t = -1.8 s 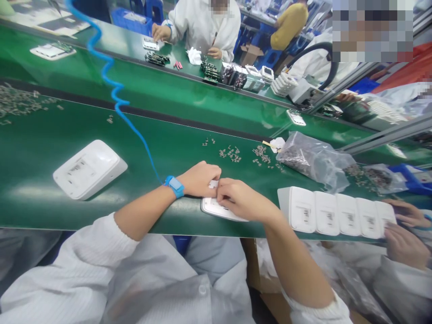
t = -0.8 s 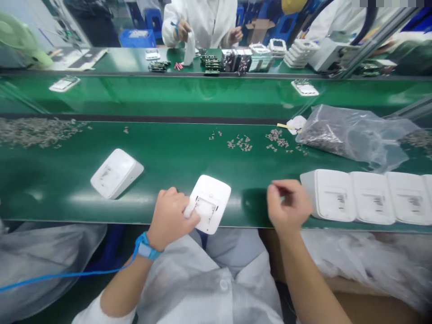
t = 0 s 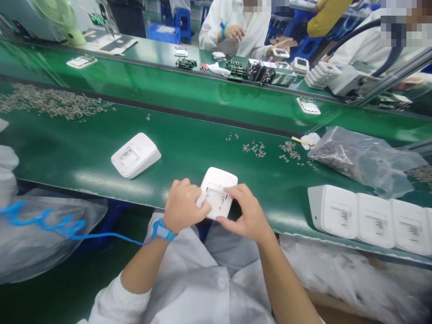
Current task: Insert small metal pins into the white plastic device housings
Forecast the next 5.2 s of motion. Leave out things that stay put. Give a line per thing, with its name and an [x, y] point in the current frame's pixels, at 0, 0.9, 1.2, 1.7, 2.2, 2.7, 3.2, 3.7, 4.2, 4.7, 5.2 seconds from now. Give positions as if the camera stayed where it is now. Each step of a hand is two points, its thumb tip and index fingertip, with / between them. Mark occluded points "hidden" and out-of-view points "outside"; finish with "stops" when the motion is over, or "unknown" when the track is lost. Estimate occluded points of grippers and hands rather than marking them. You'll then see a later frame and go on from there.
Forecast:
white plastic device housing: [217, 193] [152, 178] [146, 159] [141, 162] stops
white plastic device housing: [335, 212] [304, 200] [296, 198] [227, 183] [238, 183] [236, 184] [237, 184] [237, 183] [236, 184] [237, 185] [243, 188]
left hand: [202, 201]/[194, 207] [132, 182]/[122, 167] [150, 157]/[139, 150] [227, 176]/[230, 164] [228, 172]/[230, 168] [227, 168]/[225, 166] [228, 170]/[224, 166] [229, 172]/[224, 166] [230, 173]/[225, 166] [233, 172]/[227, 167] [233, 174]/[227, 168]

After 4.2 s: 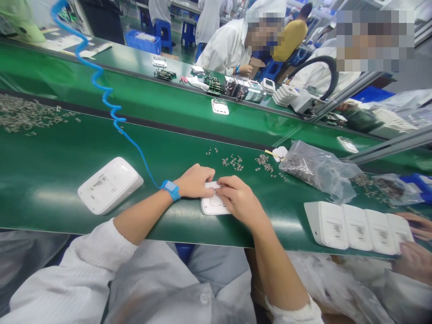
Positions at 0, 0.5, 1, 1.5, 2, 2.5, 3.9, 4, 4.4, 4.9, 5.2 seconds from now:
white plastic device housing: [218, 199] [217, 200] [215, 200] [213, 197] [214, 198] [215, 199] [217, 199] [216, 200] [220, 201] [150, 181] [104, 168]
white plastic device housing: [328, 224] [328, 224] [328, 224] [328, 224] [328, 224] [328, 224] [328, 224] [328, 224] [328, 224] [293, 209] [217, 196]
right hand: [220, 191]/[215, 197] [221, 191]/[217, 195] [220, 197]/[219, 200] [221, 203]/[219, 209] [219, 204]/[218, 208] [220, 205]/[219, 212] [225, 200]/[222, 208] [226, 200]/[222, 208] [239, 191]/[235, 191] [282, 211]/[285, 206] [261, 174]/[254, 173]

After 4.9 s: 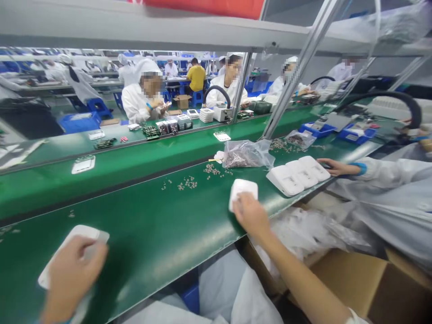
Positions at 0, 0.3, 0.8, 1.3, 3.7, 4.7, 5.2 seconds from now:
white plastic device housing: [115, 247] [62, 264] stops
white plastic device housing: [243, 196] [184, 222] [185, 223] [183, 219] [183, 224] stops
right hand: [235, 203]/[236, 198] [206, 186]/[203, 187] [209, 179]/[205, 178] [195, 188]/[194, 190] unknown

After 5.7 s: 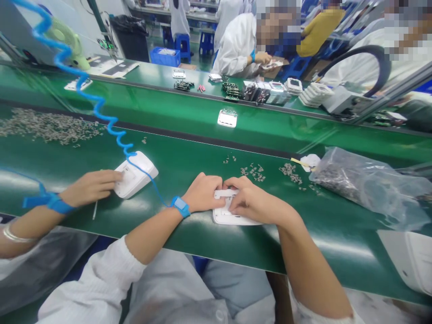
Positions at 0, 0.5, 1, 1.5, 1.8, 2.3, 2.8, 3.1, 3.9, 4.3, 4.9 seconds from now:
white plastic device housing: [236, 208] [235, 206] [238, 219] [243, 229] [216, 216] [125, 171] stops
white plastic device housing: [410, 261] [410, 261] [410, 261] [410, 261] [410, 261] [330, 236] [232, 212] [232, 212] [234, 211] [245, 199] [243, 201]
left hand: [223, 198]/[217, 194] [223, 197]/[217, 193] [222, 209]/[213, 202] [226, 224]/[213, 217] [203, 212]/[190, 212] [178, 174]/[168, 180] [221, 163]/[221, 164] [225, 164]/[224, 167] [228, 193]/[231, 185] [230, 187]/[225, 183] [230, 188]/[225, 183]
right hand: [235, 208]/[232, 219] [234, 209]/[230, 208] [250, 178]/[246, 178] [251, 170]/[247, 169] [273, 166]/[269, 162] [289, 223]/[308, 219] [250, 170]/[246, 166] [242, 164]/[237, 163] [244, 173]/[240, 176] [245, 182]/[243, 186] [239, 187]/[236, 188]

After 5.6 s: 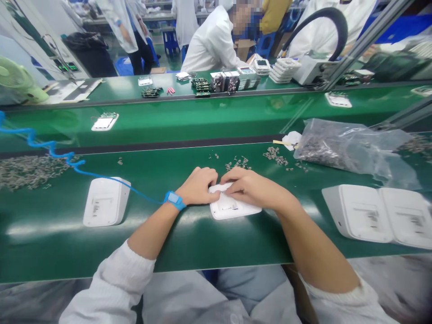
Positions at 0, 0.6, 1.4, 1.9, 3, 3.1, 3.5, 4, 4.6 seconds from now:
white plastic device housing: [234, 202] [235, 202] [233, 203] [232, 205] [236, 202] [235, 202] [170, 205] [141, 197] [141, 197]
white plastic device housing: [359, 212] [359, 212] [359, 212] [359, 212] [359, 212] [359, 212] [359, 212] [370, 224] [224, 234]
left hand: [218, 192]/[211, 187] [220, 194]/[214, 188] [225, 196]/[215, 189] [223, 196]/[216, 190] [221, 197]/[214, 191] [218, 202]/[210, 196] [155, 218]/[150, 221] [213, 192]/[214, 192] [224, 213]/[225, 203]
right hand: [228, 191]/[226, 201] [231, 189]/[221, 190] [234, 202]/[235, 211] [236, 201]/[238, 213] [231, 181]/[228, 184] [236, 168]/[233, 170] [245, 159]/[242, 161] [304, 209]/[326, 210] [221, 153]/[222, 155]

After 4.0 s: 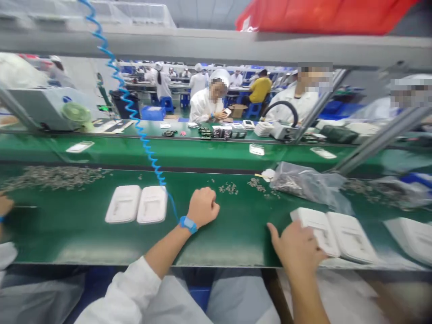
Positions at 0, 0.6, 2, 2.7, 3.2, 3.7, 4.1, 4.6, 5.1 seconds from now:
white plastic device housing: [315, 231] [214, 236] [212, 212] [217, 211] [217, 211] [217, 211] [217, 213] [216, 212] [217, 216]
left hand: [209, 204]/[210, 203] [216, 222]/[217, 214] [207, 204]/[204, 204] [210, 207]/[205, 205] [210, 207]/[205, 204] [211, 207]/[206, 205] [212, 209]/[207, 207] [211, 207]/[208, 207] [213, 214]/[209, 212]
right hand: [273, 221]/[291, 225] [217, 178]/[217, 180] [212, 203]/[213, 208] [218, 206]/[216, 210] [217, 206]/[213, 210] [219, 205]/[215, 211] [220, 205]/[213, 205] [219, 204]/[214, 206] [220, 217]/[220, 226]

